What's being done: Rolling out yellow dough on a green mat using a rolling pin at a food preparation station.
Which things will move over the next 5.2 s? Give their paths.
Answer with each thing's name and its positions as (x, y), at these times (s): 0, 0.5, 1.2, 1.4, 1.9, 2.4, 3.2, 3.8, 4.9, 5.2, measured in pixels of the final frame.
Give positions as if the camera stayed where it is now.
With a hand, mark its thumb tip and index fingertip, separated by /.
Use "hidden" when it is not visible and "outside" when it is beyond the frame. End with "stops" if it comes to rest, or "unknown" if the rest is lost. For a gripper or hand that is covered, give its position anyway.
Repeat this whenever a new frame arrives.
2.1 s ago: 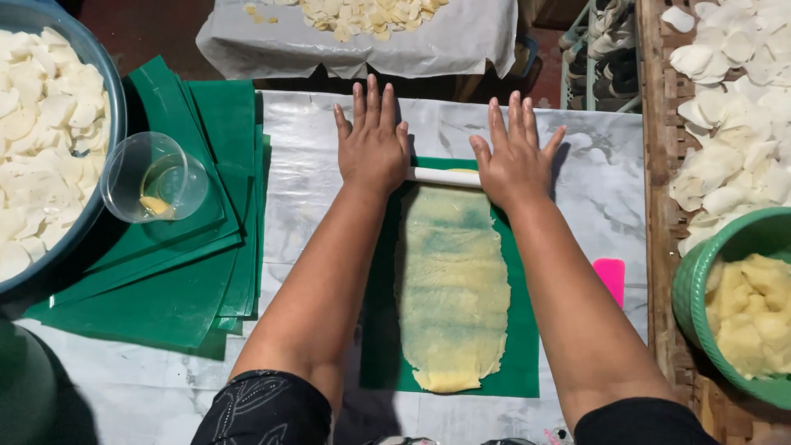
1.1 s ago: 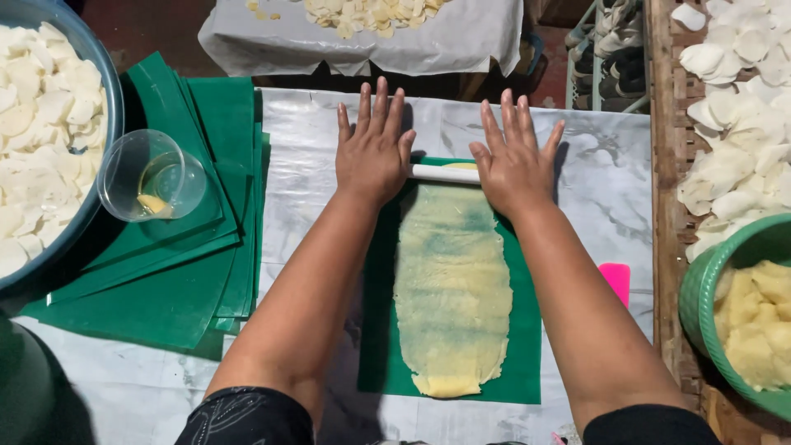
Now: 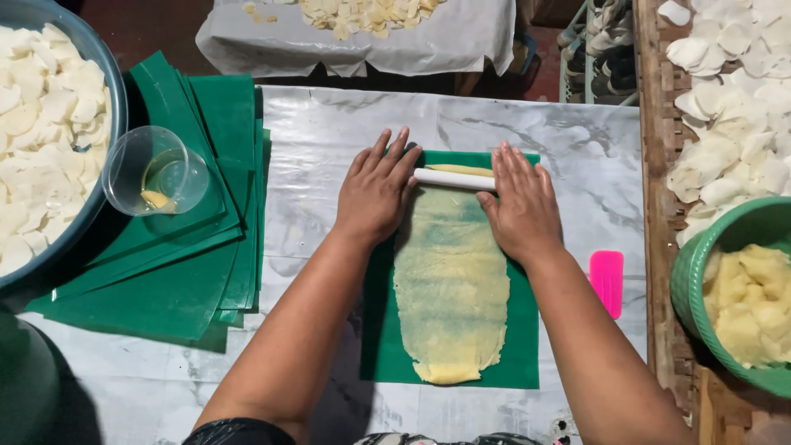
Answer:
white rolling pin: (454, 180) (451, 185) (446, 209) (444, 300) (443, 253) (455, 245) (456, 202) (460, 187) (457, 214) (448, 257)
left hand: (416, 178)/(419, 148) (411, 186)/(406, 149) (406, 210)/(409, 194) (410, 301)/(417, 285) (406, 210)/(395, 173) (408, 244)/(395, 205) (413, 191)/(394, 158) (414, 182)/(398, 146) (418, 213)/(420, 205) (430, 190)/(414, 152)
right hand: (478, 193)/(495, 151) (478, 201)/(503, 159) (488, 224)/(476, 201) (505, 312)/(486, 287) (477, 220)/(491, 181) (469, 259)/(498, 220) (475, 206)/(503, 168) (456, 201)/(485, 159) (497, 228)/(498, 212) (484, 196)/(497, 159)

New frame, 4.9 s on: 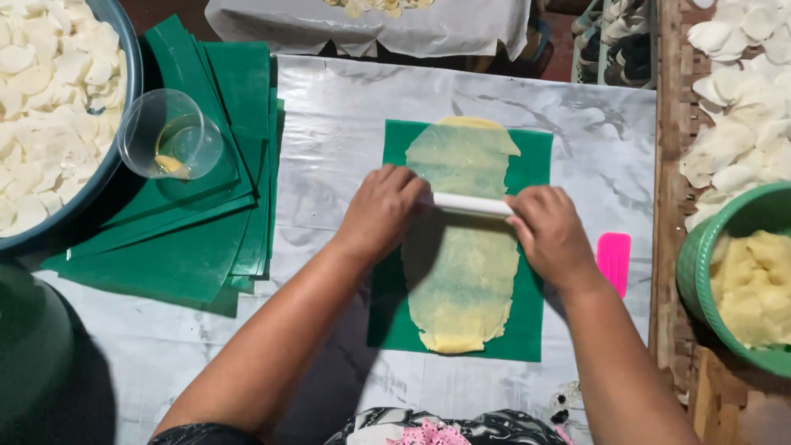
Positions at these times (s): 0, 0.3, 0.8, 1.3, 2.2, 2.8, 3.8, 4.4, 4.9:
white rolling pin: (462, 204) (452, 248) (457, 277) (459, 302) (461, 334) (455, 366) (478, 380) (441, 362) (435, 362)
pink spatula: (614, 274) (614, 274) (614, 274) (614, 274) (614, 274) (569, 288) (596, 301) (585, 304) (585, 304)
small yellow dough strip: hidden hidden hidden hidden (470, 353) (470, 353) (470, 353) (467, 339) (513, 276)
left hand: (423, 203)/(426, 194) (436, 179)/(421, 140) (425, 270)/(420, 230) (424, 281)/(419, 240) (424, 335)/(437, 313) (424, 342)/(428, 331) (458, 346)/(460, 342) (420, 339)/(413, 313) (417, 337)/(412, 315)
right hand: (503, 218)/(504, 203) (490, 186)/(504, 149) (481, 281)/(495, 241) (488, 285)/(498, 249) (517, 333)/(513, 304) (585, 305)/(576, 286) (596, 322)/(608, 317) (488, 341)/(488, 333) (528, 286)/(534, 289)

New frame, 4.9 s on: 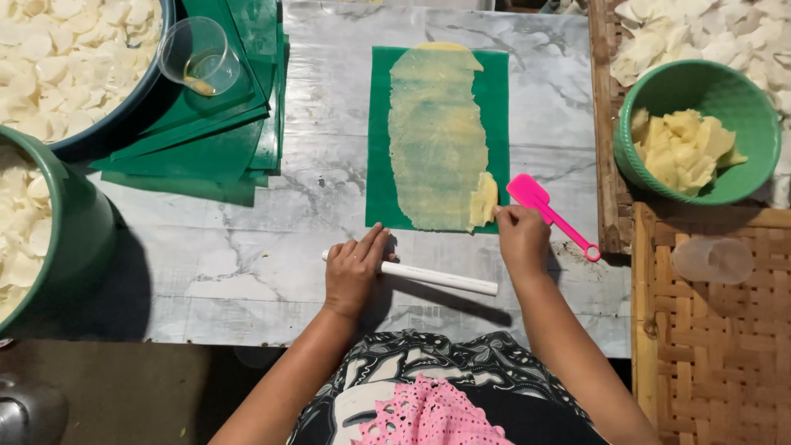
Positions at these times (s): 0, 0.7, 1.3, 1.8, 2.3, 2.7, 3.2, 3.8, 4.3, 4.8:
white rolling pin: (410, 272) (403, 225) (443, 206) (445, 202) (447, 188) (439, 226) (442, 202) (440, 194) (436, 182) (429, 184)
small yellow dough strip: (483, 200) (445, 208) (445, 208) (445, 208) (445, 208) (445, 208) (445, 208) (445, 208) hidden hidden
left hand: (394, 251)/(388, 229) (393, 236)/(398, 213) (427, 186)/(413, 152) (425, 170)/(412, 137) (420, 150)/(406, 117) (407, 227)/(401, 190) (415, 167)/(401, 133) (410, 148)/(394, 115) (410, 170)/(398, 138) (400, 174)/(387, 139)
right hand: (497, 211)/(502, 214) (441, 268)/(436, 214) (457, 197)/(478, 165) (462, 191)/(486, 202) (461, 161)/(485, 129) (479, 235)/(474, 214) (464, 179)/(486, 144) (461, 157)/(478, 121) (445, 183)/(469, 144) (447, 189)/(472, 150)

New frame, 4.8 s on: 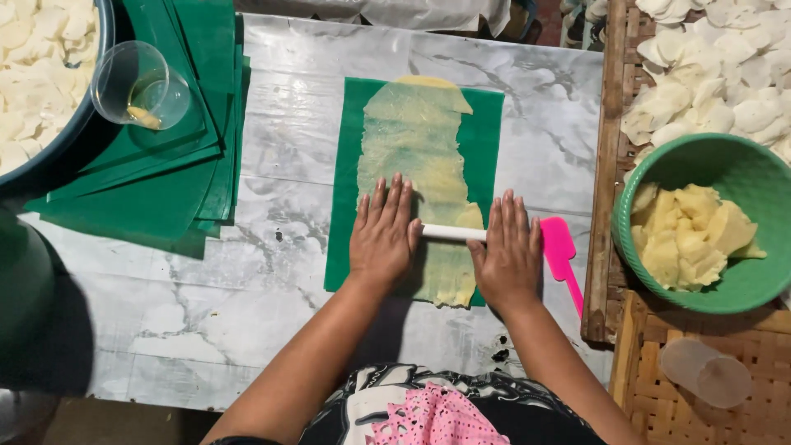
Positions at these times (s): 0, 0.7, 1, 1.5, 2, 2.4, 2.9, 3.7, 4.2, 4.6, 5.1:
white rolling pin: (450, 232) (445, 220) (444, 197) (466, 184) (476, 172) (487, 163) (485, 122) (421, 168) (436, 189) (423, 139) (426, 174)
left hand: (420, 221)/(408, 184) (417, 198)/(402, 160) (414, 133)/(401, 92) (430, 138)/(416, 100) (436, 128)/(425, 89) (431, 141)/(422, 98) (455, 56)/(434, 17) (413, 128)/(398, 91) (408, 184)/(394, 143) (406, 69)/(387, 26) (400, 156)/(387, 116)
right hand: (469, 239)/(496, 200) (465, 209)/(494, 172) (470, 157)/(499, 121) (468, 145)/(493, 114) (459, 142)/(488, 112) (455, 163)/(491, 122) (497, 120)/(518, 114) (447, 135)/(462, 99) (444, 206)/(460, 164) (449, 87)/(466, 48) (448, 167)/(459, 128)

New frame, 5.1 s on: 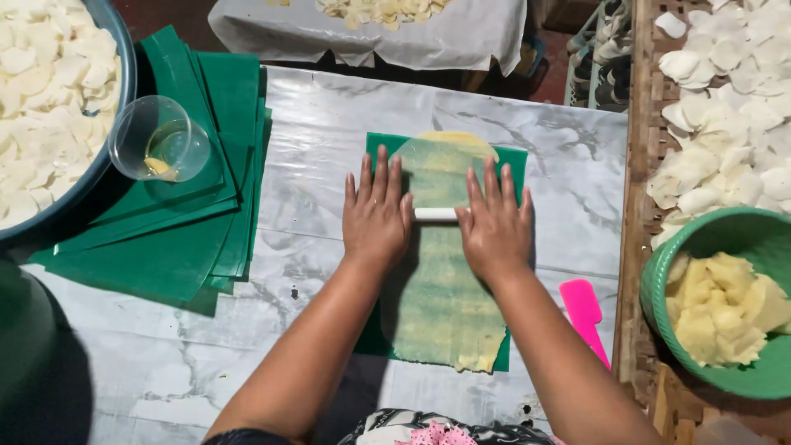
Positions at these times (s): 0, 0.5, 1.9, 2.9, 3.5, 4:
white rolling pin: (435, 215) (440, 254) (347, 261) (360, 254) (373, 248) (375, 248)
yellow dough lump: hidden hidden (416, 260) (441, 250) (425, 249) (422, 251)
left hand: (409, 196)/(397, 157) (423, 268)/(414, 234) (330, 293)/(322, 278) (329, 288)/(326, 275) (348, 275)/(343, 261) (347, 271)/(344, 258)
right hand: (457, 209)/(470, 169) (671, 300)/(667, 301) (429, 247)/(429, 231) (450, 260)/(443, 235) (421, 264)/(424, 249) (426, 261)/(427, 260)

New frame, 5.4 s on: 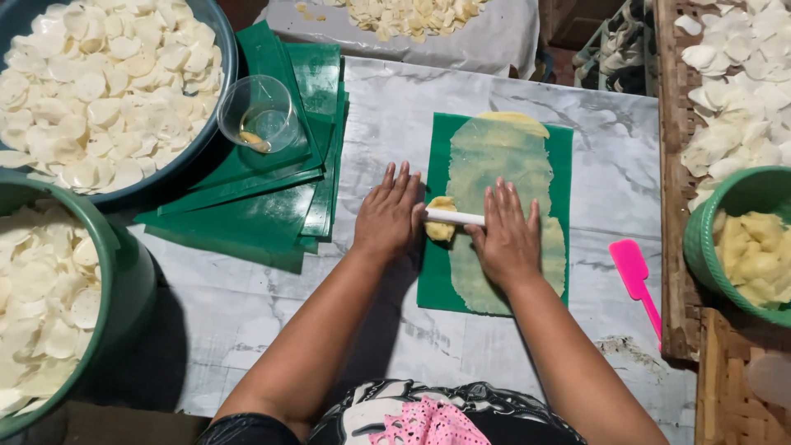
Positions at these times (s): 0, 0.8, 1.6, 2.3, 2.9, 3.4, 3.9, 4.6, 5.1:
white rolling pin: (445, 216) (438, 228) (436, 236) (430, 217) (434, 236) (437, 240) (434, 220) (433, 228) (432, 217)
left hand: (424, 204)/(418, 174) (407, 209)/(402, 183) (404, 217)/(391, 187) (406, 194)/(389, 165) (406, 211)/(394, 179) (409, 232)/(395, 193) (407, 192)/(390, 158) (404, 208)/(392, 182) (405, 186)/(391, 155)
right hand: (467, 224)/(487, 190) (464, 244)/(473, 210) (472, 252)/(472, 227) (457, 212)/(485, 179) (450, 237)/(479, 240) (467, 243)/(489, 210) (459, 197)/(477, 159) (456, 217)/(477, 187) (455, 194)/(483, 161)

